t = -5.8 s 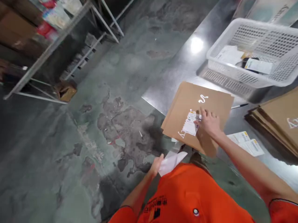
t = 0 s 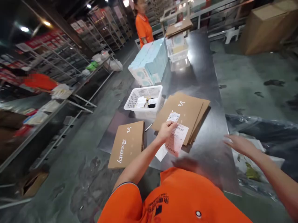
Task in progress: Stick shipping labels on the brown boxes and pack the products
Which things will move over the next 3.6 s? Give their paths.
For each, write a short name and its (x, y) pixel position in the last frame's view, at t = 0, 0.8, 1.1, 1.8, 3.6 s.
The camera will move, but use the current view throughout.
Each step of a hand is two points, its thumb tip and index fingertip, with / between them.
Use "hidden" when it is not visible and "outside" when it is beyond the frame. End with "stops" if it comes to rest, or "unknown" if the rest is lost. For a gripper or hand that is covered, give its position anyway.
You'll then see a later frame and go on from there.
printed shipping label strip: (177, 139) (169, 144) (158, 139) (151, 143) (171, 137)
left hand: (178, 123)/(176, 127) (172, 129)/(171, 132) (161, 127)/(161, 127) (155, 126)/(156, 133) (169, 109)/(171, 114)
right hand: (210, 133)/(212, 133) (180, 134)/(182, 137) (166, 132)/(171, 135) (155, 134)/(156, 137) (193, 117)/(194, 123)

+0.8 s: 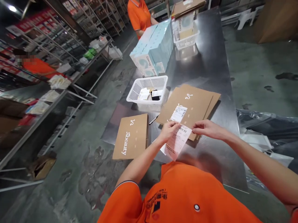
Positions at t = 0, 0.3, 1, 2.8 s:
printed shipping label strip: (178, 141) (167, 134) (157, 138) (178, 132)
left hand: (182, 125)/(181, 128) (170, 122)/(169, 122) (162, 121)/(163, 127) (176, 103)/(177, 107)
right hand: (192, 131)/(193, 134) (176, 128)/(180, 131) (162, 129)/(162, 132) (202, 112)/(203, 119)

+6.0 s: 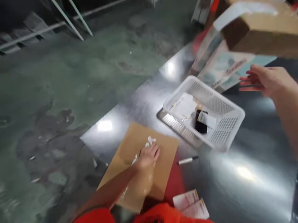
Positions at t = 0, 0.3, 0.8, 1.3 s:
small stack of flat brown boxes: (140, 166) (140, 170) (145, 169) (157, 178)
white paper slip with yellow mark: (185, 200) (185, 200) (178, 205) (192, 202)
white paper slip with yellow mark: (197, 211) (197, 211) (187, 222) (202, 214)
left hand: (156, 153)/(157, 153) (145, 146)/(146, 142) (125, 186)/(118, 170) (137, 198)/(122, 190)
right hand: (251, 72)/(238, 82) (199, 192)/(197, 189) (189, 213)/(182, 196) (205, 216)/(198, 200)

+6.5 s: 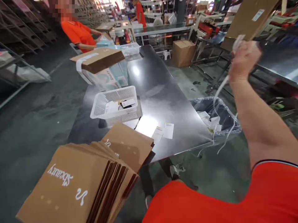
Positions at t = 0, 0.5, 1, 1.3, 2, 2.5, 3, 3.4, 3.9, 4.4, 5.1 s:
white plastic strap: hidden (190, 45) (259, 77) (244, 77) (189, 120) (197, 114) (226, 89) (220, 87) (221, 97) (207, 103) (207, 105)

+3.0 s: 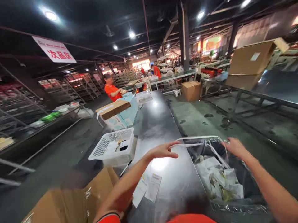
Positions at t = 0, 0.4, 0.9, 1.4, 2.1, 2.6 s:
white plastic strap: (203, 141) (189, 141) (194, 153) (188, 155) (188, 157) (192, 161)
left hand: (179, 155)/(181, 144) (184, 144)/(191, 138) unknown
right hand: (214, 137)/(214, 135) (190, 136)/(189, 146) (190, 143)/(188, 149) (193, 153)/(187, 155) (192, 151)/(185, 148) (193, 150)/(185, 144)

